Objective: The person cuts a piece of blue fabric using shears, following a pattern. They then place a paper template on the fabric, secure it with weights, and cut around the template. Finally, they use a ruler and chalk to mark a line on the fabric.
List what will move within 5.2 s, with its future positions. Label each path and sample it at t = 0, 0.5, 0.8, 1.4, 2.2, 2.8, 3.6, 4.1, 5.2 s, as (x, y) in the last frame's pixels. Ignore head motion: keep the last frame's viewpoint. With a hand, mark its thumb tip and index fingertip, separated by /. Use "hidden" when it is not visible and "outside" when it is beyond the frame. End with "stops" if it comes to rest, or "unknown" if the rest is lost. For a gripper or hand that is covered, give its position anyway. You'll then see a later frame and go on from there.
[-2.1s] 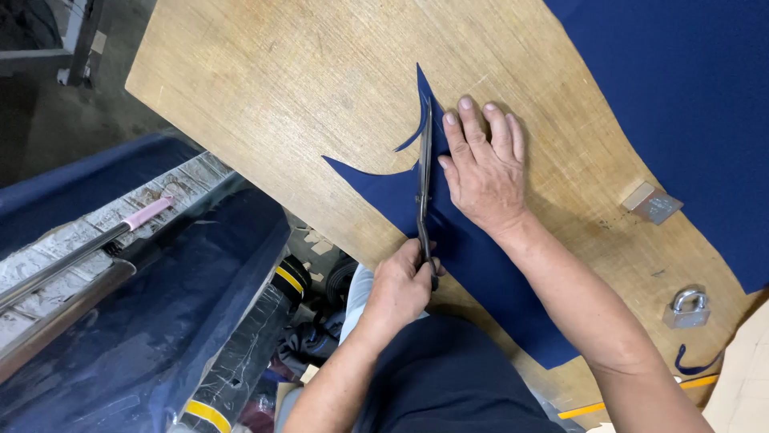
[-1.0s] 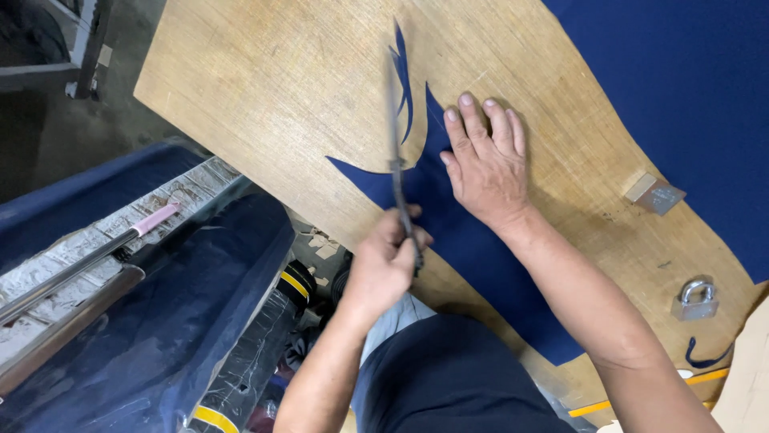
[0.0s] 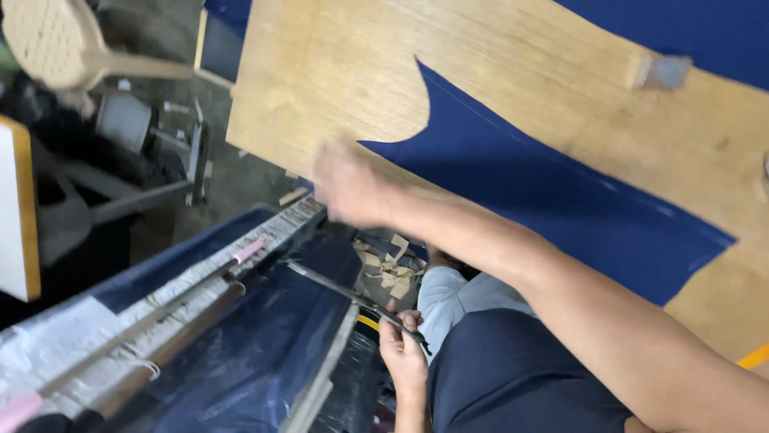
metal tailor's shears: (361, 302) (454, 289) (489, 294) (588, 337) (607, 352) (613, 339) (619, 335) (621, 335) (628, 330)
left hand: (406, 317)/(395, 303) (435, 332)/(428, 320) (458, 335)/(460, 317) (576, 389)/(564, 378) (612, 407)/(604, 391) (611, 398)/(613, 382) (618, 391)/(620, 374) (621, 391)/(623, 375) (630, 383)/(629, 372)
right hand: (324, 203)/(342, 197) (547, 310)/(546, 301) (639, 340)/(637, 332) (693, 330)/(674, 320) (684, 314)/(667, 309) (677, 312)/(668, 312) stops

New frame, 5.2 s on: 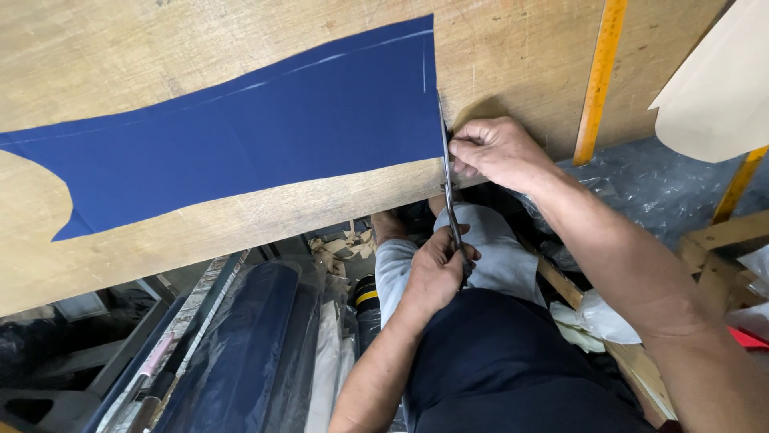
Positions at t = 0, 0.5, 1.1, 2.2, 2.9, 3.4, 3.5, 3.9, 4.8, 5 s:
metal tailor's shears: (448, 190) (443, 190) (478, 206) (549, 86) stops
chalk-marked blue fabric panel: (246, 135) (246, 135) (246, 135) (244, 132) (220, 138) (243, 146) (240, 146) (242, 131) (321, 118) (335, 108)
left hand: (468, 249)/(473, 232) (458, 252)/(468, 235) (466, 274)/(456, 262) (229, 220)/(212, 189) (204, 214)/(199, 188) (29, 190)/outside (33, 178)/outside (30, 164)/(17, 166) (245, 150)/(189, 123) (245, 145)/(246, 137)
right hand: (449, 144)/(447, 154) (453, 148)/(448, 156) (512, 223)/(505, 227) (406, 69)/(429, 53) (396, 56)/(402, 53) (422, 44)/(429, 53) (414, 57)/(427, 63) (400, 109)/(407, 100) (399, 136)/(431, 111) (398, 111)/(433, 97)

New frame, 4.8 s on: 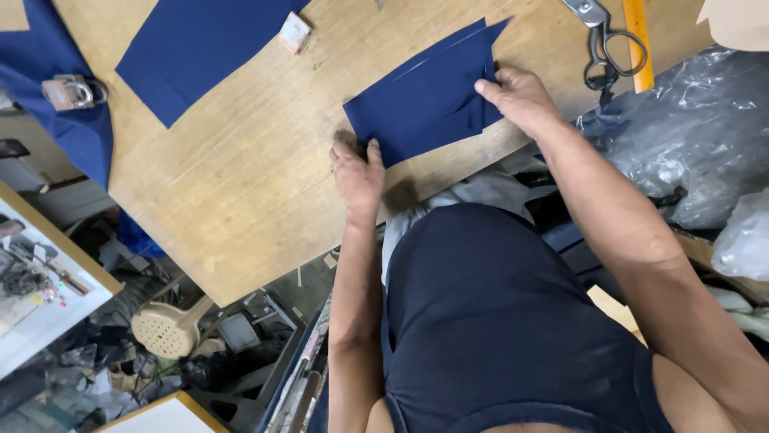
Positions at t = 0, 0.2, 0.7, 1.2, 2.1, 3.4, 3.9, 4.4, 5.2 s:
chalk-marked blue fabric panel: (421, 102) (429, 94) (428, 95) (399, 119) (82, 278) hidden hidden hidden hidden
left hand: (373, 140)/(338, 132) (374, 135)/(373, 132) (415, 124)/(411, 111) (380, 143)/(378, 142) (72, 300)/(77, 296) (316, 226)/(317, 211) (337, 415)/(337, 412) unknown
right hand: (479, 84)/(499, 68) (474, 73)/(498, 62) (470, 99)/(470, 99) (405, 136)/(408, 126) (301, 206)/(306, 206) (407, 239)/(410, 242) outside outside (760, 180)/(713, 128)

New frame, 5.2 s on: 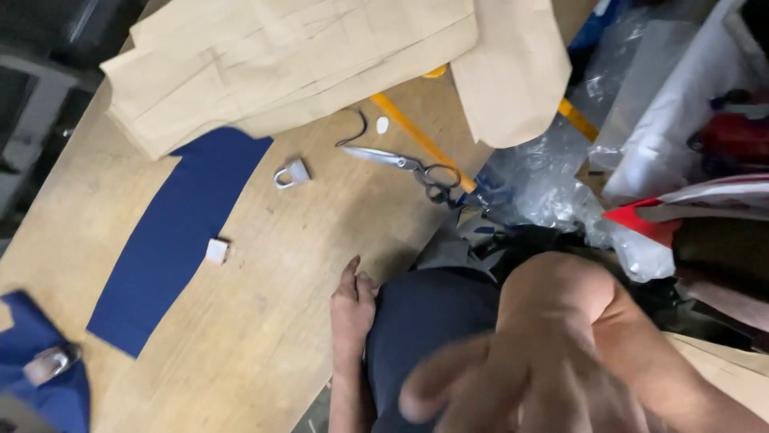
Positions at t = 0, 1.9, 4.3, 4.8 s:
L-shaped blue fabric remnant: (174, 235) (174, 235) (310, 278) (271, 273)
square metal weight: (217, 250) (217, 250) hidden (321, 170)
left hand: (362, 278)/(359, 261) (294, 261)/(284, 258) (227, 379)/(195, 393) (277, 294)/(255, 286)
right hand: (496, 279)/(459, 254) (435, 59)/(434, 47) unknown

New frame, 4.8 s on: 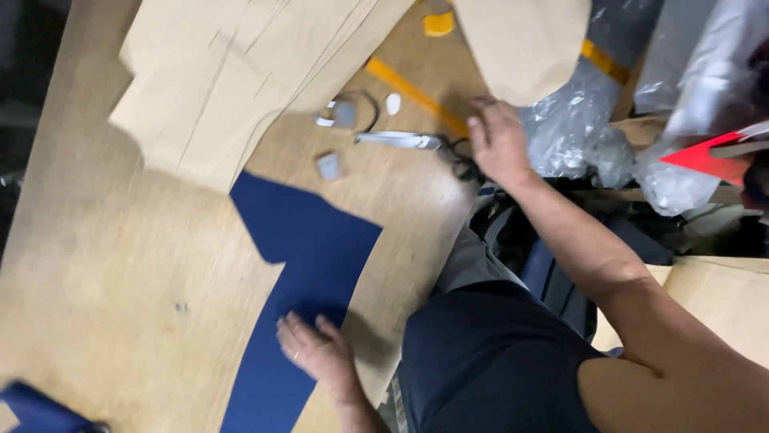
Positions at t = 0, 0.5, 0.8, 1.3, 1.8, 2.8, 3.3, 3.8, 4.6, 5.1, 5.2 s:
narrow paper collar template: hidden hidden hidden hidden hidden (519, 74) (542, 16) (552, 7) (421, 171) (350, 358) (348, 376)
rounded paper sleeve pattern: (523, 42) outside outside outside outside outside outside outside (494, 73) hidden hidden
left hand: (318, 317)/(292, 314) (501, 53)/(499, 37) outside outside outside (482, 17)/(481, 11) outside outside (426, 213)/(419, 211) (357, 372)/(353, 360) (356, 386)/(355, 382)
right hand: (471, 117)/(469, 100) (546, 26)/outside (519, 38)/(529, 9) outside outside (538, 61)/(531, 61) (562, 2)/(555, 1) outside (432, 130)/(431, 135) (354, 347)/(334, 339) (349, 378)/(326, 376)

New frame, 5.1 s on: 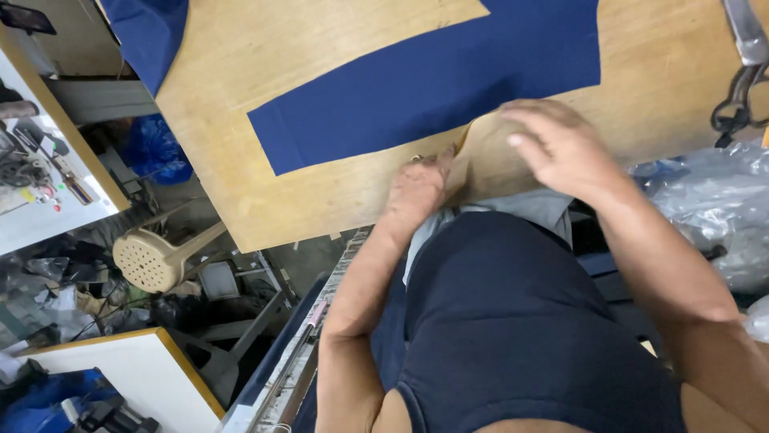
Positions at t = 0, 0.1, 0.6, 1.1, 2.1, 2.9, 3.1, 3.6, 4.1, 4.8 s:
narrow paper collar template: (471, 150) (450, 163) (441, 167) (391, 117) (370, 99) (383, 95) (349, 112) (371, 101) (364, 102) (372, 99)
left hand: (441, 174)/(449, 161) (431, 182)/(431, 179) (402, 179)/(403, 173) (288, 150)/(289, 149) (314, 150)/(298, 131) (387, 134)/(406, 147) (318, 130)/(349, 144) (314, 151)/(321, 151) (334, 153)/(307, 133) (332, 153)/(303, 135)
right hand: (516, 137)/(505, 111) (470, 159)/(457, 136) (461, 169)/(454, 165) (466, 97)/(466, 102) (463, 68)/(476, 55) (423, 131)/(412, 81) (418, 125)/(417, 115) (421, 82)/(429, 77) (418, 80)/(426, 70) (439, 118)/(443, 81)

